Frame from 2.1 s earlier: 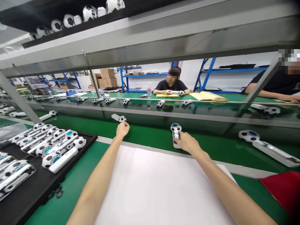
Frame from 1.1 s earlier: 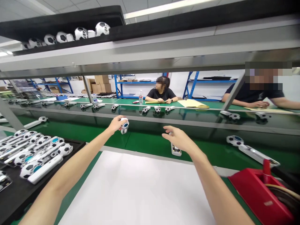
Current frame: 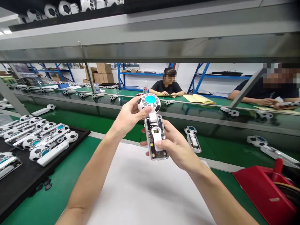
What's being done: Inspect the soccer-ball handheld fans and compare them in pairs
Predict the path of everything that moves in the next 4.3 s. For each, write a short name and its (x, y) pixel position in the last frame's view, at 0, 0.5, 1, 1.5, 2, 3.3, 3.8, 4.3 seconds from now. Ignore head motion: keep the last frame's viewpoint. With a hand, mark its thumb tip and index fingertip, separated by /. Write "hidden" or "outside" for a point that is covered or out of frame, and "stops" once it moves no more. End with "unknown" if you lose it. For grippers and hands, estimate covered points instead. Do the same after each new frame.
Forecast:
soccer-ball handheld fan: (153, 126) (153, 126) (153, 125) (153, 124) (154, 125) (185, 136) (184, 133) (182, 131)
left hand: (153, 106)/(152, 99) (154, 109)/(150, 95) (154, 109)/(148, 92) (155, 109)/(148, 90) (155, 110)/(149, 90) (123, 87)/(136, 100) (115, 84)/(130, 98) (133, 95)/(133, 110)
right hand: (154, 140)/(151, 122) (153, 138)/(148, 123) (153, 140)/(149, 120) (155, 139)/(150, 117) (156, 139)/(151, 117) (173, 127)/(170, 126) (159, 124)/(159, 120) (179, 122)/(177, 121)

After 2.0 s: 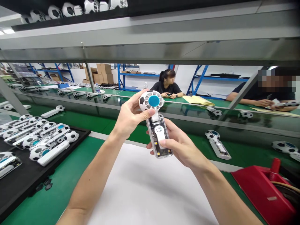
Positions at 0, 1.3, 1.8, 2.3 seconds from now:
soccer-ball handheld fan: (157, 124) (187, 135) (185, 132) (183, 131)
left hand: (158, 110)/(151, 90) (126, 88)/(138, 100) (118, 85)/(133, 98) (136, 95)/(135, 110)
right hand: (157, 138)/(153, 117) (174, 126)/(172, 126) (160, 125)/(160, 120) (179, 122)/(178, 121)

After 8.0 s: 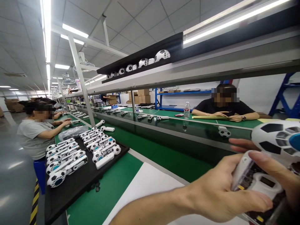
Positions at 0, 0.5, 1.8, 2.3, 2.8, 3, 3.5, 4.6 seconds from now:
soccer-ball handheld fan: (267, 175) (273, 177) (253, 162) (236, 173) (230, 170) (228, 169) (239, 180) outside
left hand: (272, 204)/(277, 180) outside/(282, 175) (272, 189)/(245, 152) (243, 167)/(242, 162) (234, 162)/(243, 167) (228, 158)/(254, 183) (252, 176)/(244, 172) (271, 194)/outside

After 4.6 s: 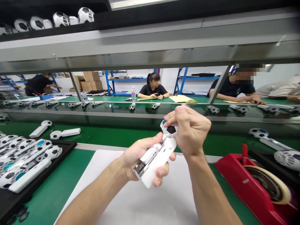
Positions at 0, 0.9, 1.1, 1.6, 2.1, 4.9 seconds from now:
soccer-ball handheld fan: (157, 153) (142, 121) (152, 122) (155, 128) (157, 133) (189, 139)
left hand: (161, 132)/(174, 159) (147, 127)/(141, 115) (154, 140)/(150, 119) (113, 110)/(113, 107) (117, 118)/(118, 116) unknown
right hand: (178, 106)/(166, 127) (135, 140)/(131, 120) (133, 129)/(136, 121) unknown

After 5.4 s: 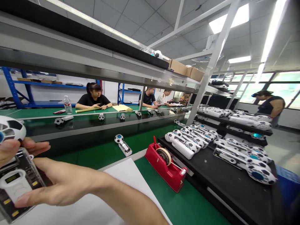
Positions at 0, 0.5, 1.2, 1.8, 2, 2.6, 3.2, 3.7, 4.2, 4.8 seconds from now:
soccer-ball handheld fan: hidden (30, 157) (37, 153) (42, 156) (49, 155) (43, 157) (69, 135) (74, 131) (80, 127) (84, 122)
soccer-ball handheld fan: hidden hidden hidden hidden hidden hidden outside (2, 166) outside (1, 129)

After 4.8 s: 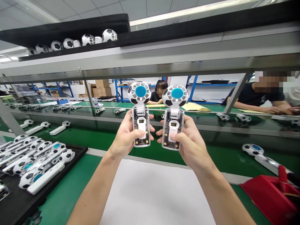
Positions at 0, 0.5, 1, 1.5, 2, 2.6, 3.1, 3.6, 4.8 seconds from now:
soccer-ball handheld fan: (174, 117) (173, 118) (172, 120) (172, 121) (171, 121) (179, 122) (170, 134) (165, 139) (162, 120)
soccer-ball handheld fan: (141, 114) (146, 117) (143, 117) (143, 118) (145, 120) (144, 125) (59, 148) (133, 137) (135, 140)
left hand: (148, 131)/(143, 112) (154, 135)/(148, 114) (153, 137)/(151, 115) (154, 130)/(153, 115) (154, 131)/(155, 116) (151, 122)/(153, 121) (87, 123)/(79, 133) (138, 138)/(132, 133) (163, 131)/(160, 119)
right hand: (169, 133)/(174, 115) (168, 135)/(170, 113) (168, 136)/(167, 113) (169, 132)/(167, 113) (168, 132)/(166, 114) (175, 122)/(175, 118) unknown

